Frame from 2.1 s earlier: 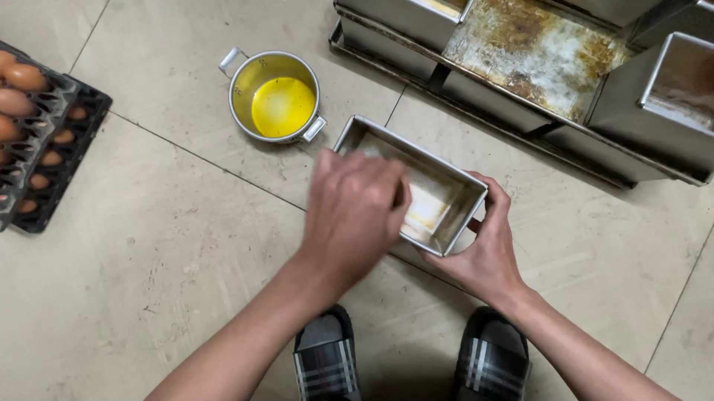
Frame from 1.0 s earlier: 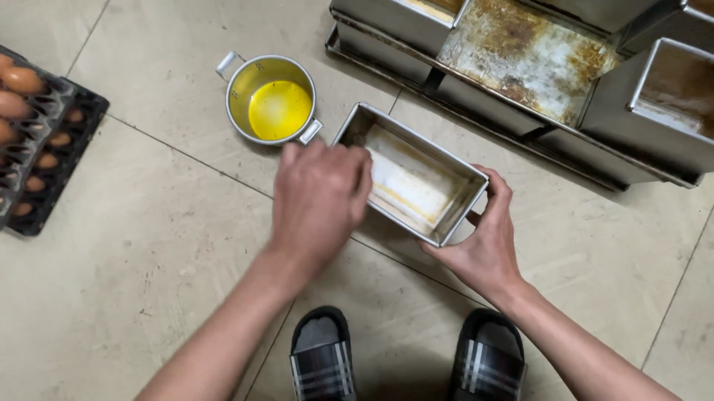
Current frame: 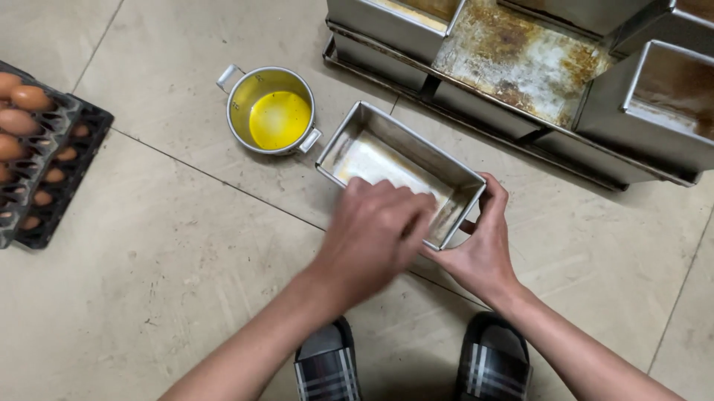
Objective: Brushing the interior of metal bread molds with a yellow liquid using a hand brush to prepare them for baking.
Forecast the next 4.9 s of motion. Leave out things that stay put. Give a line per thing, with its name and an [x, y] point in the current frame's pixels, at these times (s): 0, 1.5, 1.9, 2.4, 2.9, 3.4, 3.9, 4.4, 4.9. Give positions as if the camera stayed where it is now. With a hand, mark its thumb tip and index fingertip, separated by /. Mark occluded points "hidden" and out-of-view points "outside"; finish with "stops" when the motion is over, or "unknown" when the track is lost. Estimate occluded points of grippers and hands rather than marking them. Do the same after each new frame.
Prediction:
rectangular metal bread mold: [402, 175] [404, 181] [401, 176] [406, 189] [405, 204] [402, 200] [405, 197] stops
wooden-handled brush: [411, 225] [361, 197] [388, 211] [338, 184] [359, 191] [390, 209] [387, 207] [387, 198] [376, 200]
left hand: [430, 217]/[423, 232] [373, 178]/[375, 181] [405, 210]/[416, 202] [354, 170]/[359, 160] [374, 177]/[383, 190] [394, 198]/[395, 208] [397, 195]/[395, 208] [391, 191]/[378, 213] [376, 199]/[363, 215]
right hand: [411, 243]/[475, 177] [414, 245]/[478, 167] [417, 240]/[476, 151] [417, 254]/[466, 142] [418, 268]/[451, 153] [414, 266]/[452, 145] [428, 264]/[466, 142] [431, 255]/[448, 145] [441, 258]/[450, 147]

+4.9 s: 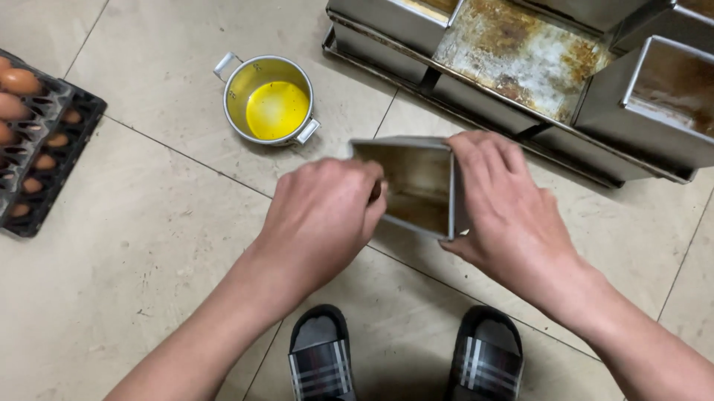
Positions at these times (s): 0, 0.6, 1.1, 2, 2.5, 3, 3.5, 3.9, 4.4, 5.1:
rectangular metal bread mold: [409, 186] [421, 174] [415, 177] [454, 141] [446, 143] [494, 92] [468, 89] [499, 84] [474, 99] [487, 83]
wooden-handled brush: [376, 192] [372, 182] [353, 169] [243, 71] [301, 106] [535, 220] [515, 168] [556, 220] [509, 206] [518, 165]
left hand: [375, 191]/[362, 207] [373, 167]/[378, 191] [363, 151]/[366, 160] [241, 57]/[246, 60] [287, 101]/[300, 104] [535, 264]/[551, 244] [502, 208]/[526, 184] [535, 267]/[561, 253] [522, 267]/[518, 260] [519, 209]/[507, 223]
right hand: [439, 251]/[450, 140] [442, 237]/[474, 125] [424, 242]/[477, 138] [449, 209]/[523, 157] [440, 203]/[511, 156] [562, 181]/[575, 150] [580, 160]/[558, 132] [600, 152]/[580, 122] [535, 153]/[586, 151] [608, 150]/[589, 108]

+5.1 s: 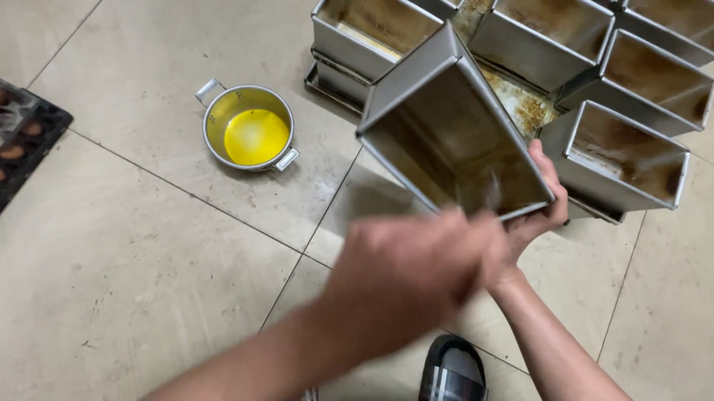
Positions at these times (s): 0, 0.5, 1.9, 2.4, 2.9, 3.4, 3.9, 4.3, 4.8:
rectangular metal bread mold: [453, 128] [443, 130] [383, 197] [375, 198] [378, 189] [373, 185] [376, 180] [386, 180] [401, 173]
wooden-handled brush: [480, 206] [505, 253] [212, 89] [388, 218] [408, 259] [404, 233] [390, 221] [386, 245] [364, 229]
left hand: [481, 245]/[471, 258] [501, 293]/[516, 285] [209, 100]/[216, 102] [390, 254]/[385, 246] [388, 302]/[393, 307] [394, 268]/[400, 265] [381, 231]/[375, 244] [382, 282]/[378, 278] [365, 264]/[354, 266]
right hand: [554, 193]/[538, 156] [438, 204]/[541, 183] [406, 245]/[447, 178] [396, 255]/[430, 176] [403, 248]/[443, 185] [408, 255]/[445, 185] [409, 251]/[453, 188] [414, 243]/[456, 181] [428, 236]/[471, 172]

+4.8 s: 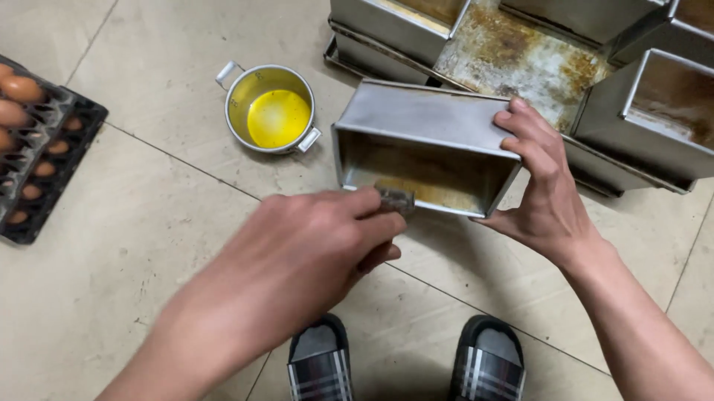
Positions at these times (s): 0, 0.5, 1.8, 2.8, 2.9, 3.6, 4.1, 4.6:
rectangular metal bread mold: [426, 148] [421, 150] [406, 156] [396, 215] [397, 218] [389, 222] [387, 257] [398, 270]
wooden-handled brush: [386, 209] [370, 188] [417, 186] [266, 108] [271, 107] [261, 109] [391, 188] [409, 241]
left hand: [388, 246]/[377, 248] [349, 217]/[368, 220] [417, 217]/[415, 210] [266, 91]/[266, 94] [271, 91]/[271, 100] [259, 107]/[265, 103] [417, 193]/[420, 198] [427, 244]/[427, 252]
right hand: [458, 214]/[505, 143] [453, 211]/[500, 146] [434, 225]/[485, 151] [436, 241]/[452, 174] [434, 240]/[449, 178] [430, 240]/[441, 178] [433, 265]/[420, 191] [447, 274]/[430, 197]

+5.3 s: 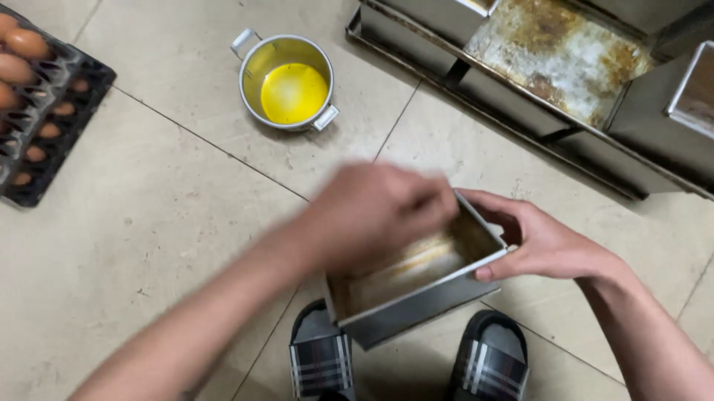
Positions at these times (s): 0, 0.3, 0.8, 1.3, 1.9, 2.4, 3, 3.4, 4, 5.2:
rectangular metal bread mold: [415, 271] [426, 265] [449, 255] [459, 250] [479, 248] [480, 258] [479, 258] [459, 287] [451, 297] [581, 39]
wooden-handled brush: [424, 200] [420, 195] [446, 258] [434, 220] [430, 275] [397, 221] [380, 195] [447, 252] [461, 238] [345, 137]
left hand: [451, 210]/[435, 230] [450, 203]/[439, 232] [462, 260]/[445, 272] [451, 213]/[447, 237] [445, 271]/[435, 281] [418, 206]/[387, 242] [419, 189]/[412, 221] [472, 256]/[465, 270] [495, 243]/[482, 261] [322, 113]/[336, 123]
right hand: [474, 278]/[447, 192] [488, 276]/[462, 187] [510, 268]/[476, 182] [518, 260]/[488, 176] [538, 260]/[507, 174] [546, 265]/[508, 184] [549, 259]/[508, 188] [522, 280]/[476, 197] [509, 282]/[458, 207] [648, 27]/outside

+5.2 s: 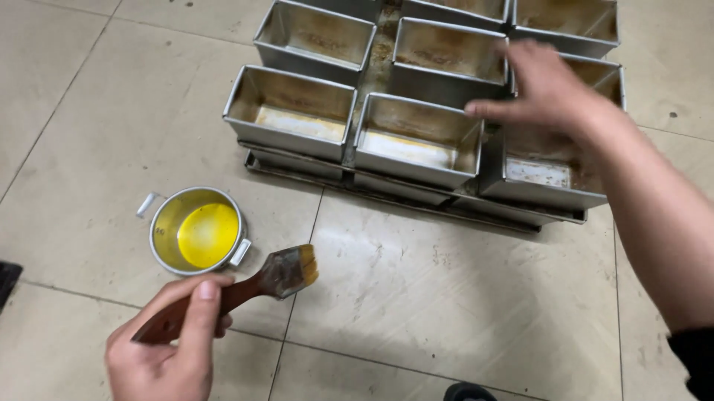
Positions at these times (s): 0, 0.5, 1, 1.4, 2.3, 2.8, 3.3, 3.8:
rectangular metal bread mold: [450, 59] [450, 56] [462, 133] [343, 306] [330, 286] [327, 278] [331, 279] [331, 288]
wooden-handled brush: [240, 292] [144, 270] [198, 231] [170, 214] [306, 292] [342, 313] [323, 325] [336, 320]
left hand: [209, 281]/[228, 282] [129, 272]/[131, 270] [199, 220]/[203, 227] [167, 202]/[175, 207] [316, 281]/[322, 278] [336, 298]/[335, 311] [334, 308]/[337, 315] [344, 312]/[335, 336]
right hand: [469, 118]/[492, 45] [479, 96]/[509, 23] [481, 258]/[491, 164] [382, 333]/[395, 254] [361, 348]/[391, 257] [357, 346]/[396, 259] [361, 342]/[399, 257] [369, 345]/[396, 260]

